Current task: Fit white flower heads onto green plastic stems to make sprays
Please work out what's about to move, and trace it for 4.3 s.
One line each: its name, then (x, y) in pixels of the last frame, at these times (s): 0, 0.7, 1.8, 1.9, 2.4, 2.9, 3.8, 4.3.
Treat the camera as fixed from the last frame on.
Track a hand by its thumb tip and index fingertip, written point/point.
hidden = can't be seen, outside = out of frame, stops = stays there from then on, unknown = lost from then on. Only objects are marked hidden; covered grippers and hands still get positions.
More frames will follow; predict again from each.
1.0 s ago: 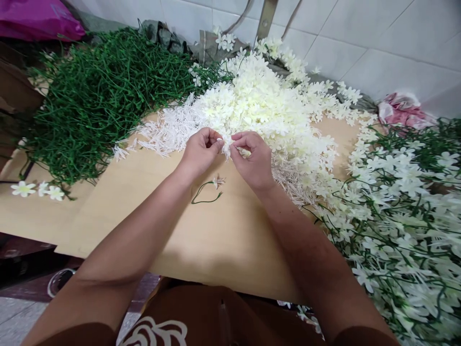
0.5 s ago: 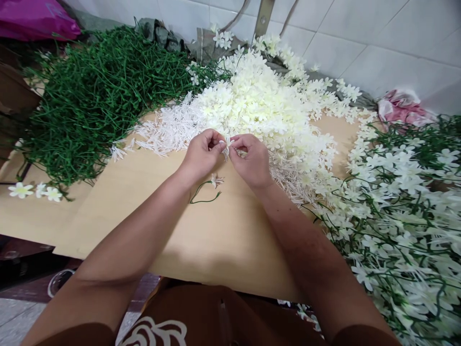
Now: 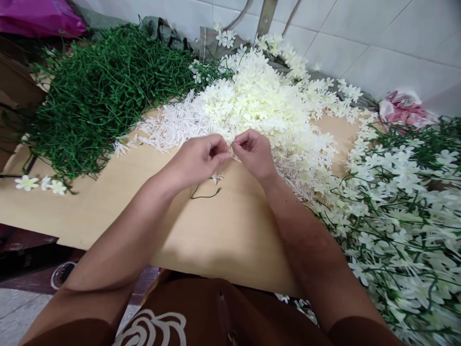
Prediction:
green forked stem with a white flower: (205, 194) (199, 179) (211, 177) (210, 176) (205, 179) (203, 181) (203, 185) (203, 179)
white flower head: (233, 149) (230, 154) (227, 153) (225, 153) (217, 157) (217, 160) (218, 167) (220, 158)
left hand: (227, 162)/(225, 164) (202, 184)/(197, 180) (217, 158)/(212, 160) (219, 157)/(212, 161) (218, 158)/(211, 162) (214, 162)/(210, 166) (214, 168)/(211, 170) (216, 159)/(213, 167)
right hand: (232, 144)/(237, 146) (226, 149)/(234, 149) (229, 155)/(233, 153) (227, 157)/(232, 154) (215, 163)/(224, 159) (212, 166)/(220, 163) (217, 171)/(219, 169) (216, 161)/(223, 160)

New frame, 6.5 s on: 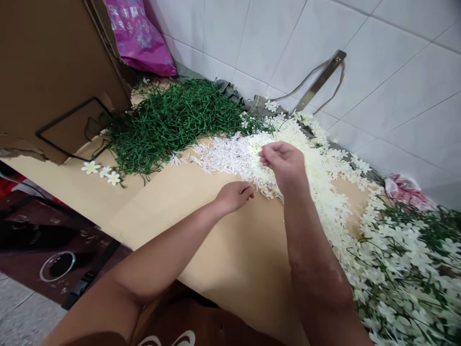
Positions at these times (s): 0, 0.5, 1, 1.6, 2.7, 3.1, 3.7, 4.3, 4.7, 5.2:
green forked plastic stem: hidden hidden hidden hidden hidden (187, 96) (229, 209) stops
left hand: (252, 189)/(251, 199) (252, 191)/(251, 200) (255, 182)/(251, 184) (263, 186)/(261, 189) (210, 131)/(217, 125) (199, 94)/(200, 101) (245, 199)/(245, 201) (247, 176)/(244, 177) (250, 181)/(247, 182) (252, 183)/(249, 185)
right hand: (261, 149)/(263, 151) (238, 151)/(235, 154) (254, 169)/(255, 171) (270, 177)/(273, 178) (254, 186)/(256, 192) (253, 185)/(254, 190) (277, 186)/(272, 184) (265, 183)/(268, 184) (261, 184)/(260, 187) (263, 184)/(260, 187)

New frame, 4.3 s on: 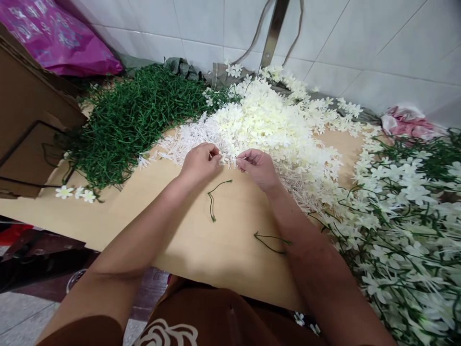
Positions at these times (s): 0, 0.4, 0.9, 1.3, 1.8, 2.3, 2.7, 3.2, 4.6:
green forked plastic stem: (212, 195) (212, 195) (212, 195) (212, 195) (212, 195) (212, 195) (212, 195) (213, 201) (199, 193)
white flower head: hidden (227, 162) (229, 163) (229, 163) (229, 162) (226, 163) (225, 165) (233, 165) (228, 172)
left hand: (219, 157)/(218, 159) (223, 162)/(221, 164) (225, 164)/(224, 166) (227, 165)/(226, 166) (225, 163)/(226, 159) (228, 163)/(225, 159) (233, 164)/(226, 160) (228, 183)/(227, 183) (227, 172)/(225, 172)
right hand: (232, 160)/(239, 160) (231, 162)/(231, 165) (234, 162)/(232, 166) (233, 162)/(231, 165) (229, 160)/(234, 162) (227, 162)/(230, 164) (225, 164)/(230, 163) (230, 166)/(239, 165) (224, 174)/(234, 173)

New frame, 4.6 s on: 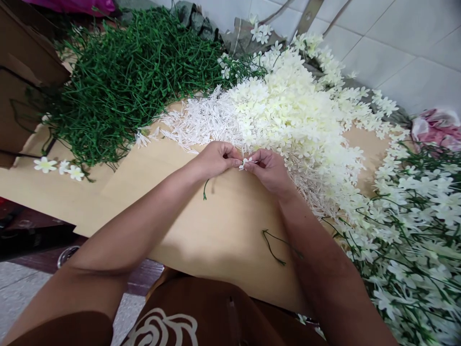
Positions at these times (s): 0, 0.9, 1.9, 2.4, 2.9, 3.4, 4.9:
green forked plastic stem: (207, 184) (212, 183) (215, 185) (216, 185) (216, 185) (218, 187) (215, 176)
white flower head: (243, 163) (249, 160) (244, 164) (243, 164) (246, 158) (245, 164) (234, 154)
left hand: (241, 163)/(238, 163) (250, 158)/(241, 168) (246, 159)/(236, 169) (247, 158)/(238, 169) (245, 152)/(236, 163) (246, 156)/(237, 167) (226, 160)/(226, 167)
right hand: (239, 166)/(249, 165) (248, 164)/(253, 161) (238, 167)/(250, 166) (236, 166)/(247, 166) (246, 163)/(249, 159) (244, 165)/(249, 163) (267, 166)/(268, 163)

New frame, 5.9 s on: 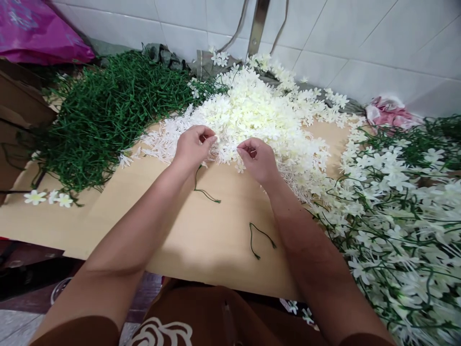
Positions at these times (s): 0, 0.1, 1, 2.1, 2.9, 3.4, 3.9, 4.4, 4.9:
green forked plastic stem: (199, 188) (199, 188) (199, 188) (201, 174) (218, 161) (217, 159) (217, 161) (216, 162) (216, 166)
white flower head: (215, 141) (216, 141) (227, 155) (228, 161) (226, 160) (227, 157) (226, 157) (220, 161) (219, 164)
left hand: (214, 139)/(214, 139) (215, 140)/(213, 140) (234, 156)/(225, 155) (205, 176)/(206, 182) (223, 161)/(217, 173) (220, 161)/(219, 169) (217, 164)/(220, 171) (224, 159)/(212, 174) (224, 164)/(212, 176)
right hand: (239, 150)/(239, 152) (237, 149)/(238, 152) (231, 155)/(233, 159) (220, 164)/(230, 165) (221, 161)/(230, 164) (223, 159)/(231, 162) (222, 159)/(230, 161) (216, 165)/(227, 164) (213, 169)/(225, 166)

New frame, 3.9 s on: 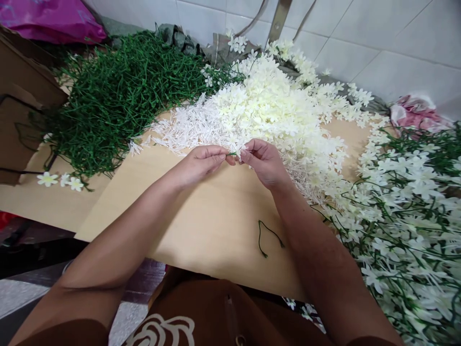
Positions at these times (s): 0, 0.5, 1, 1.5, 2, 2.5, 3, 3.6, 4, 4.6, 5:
green forked plastic stem: (230, 154) (230, 156) (229, 160) (227, 170) (227, 172) (234, 163) hidden hidden hidden hidden hidden
green forked plastic stem: (267, 234) (267, 234) (267, 234) (267, 234) (267, 234) (267, 234) (265, 236) (236, 162) (232, 191) stops
white flower head: (241, 151) (235, 154) (233, 158) (231, 170) (230, 173) (238, 165) hidden hidden hidden hidden hidden
white flower head: hidden hidden hidden hidden hidden hidden hidden hidden hidden (238, 145) (254, 154)
left hand: (231, 157)/(233, 165) (241, 152)/(225, 167) (239, 158)/(225, 169) (237, 166)/(219, 178) (237, 168)/(222, 178) (228, 156)/(222, 167) (260, 225)/(261, 223) (232, 167)/(225, 175) (225, 159)/(221, 164) (239, 137)/(239, 139) (256, 152)/(246, 150)
right hand: (238, 152)/(244, 155) (231, 158)/(240, 158) (228, 162)/(239, 160) (225, 177)/(233, 172) (224, 175)/(232, 174) (233, 167)/(243, 165) (320, 141)/(318, 128) (274, 165)/(274, 166) (266, 151)/(273, 154) (267, 151)/(271, 150) (263, 152)/(266, 152)

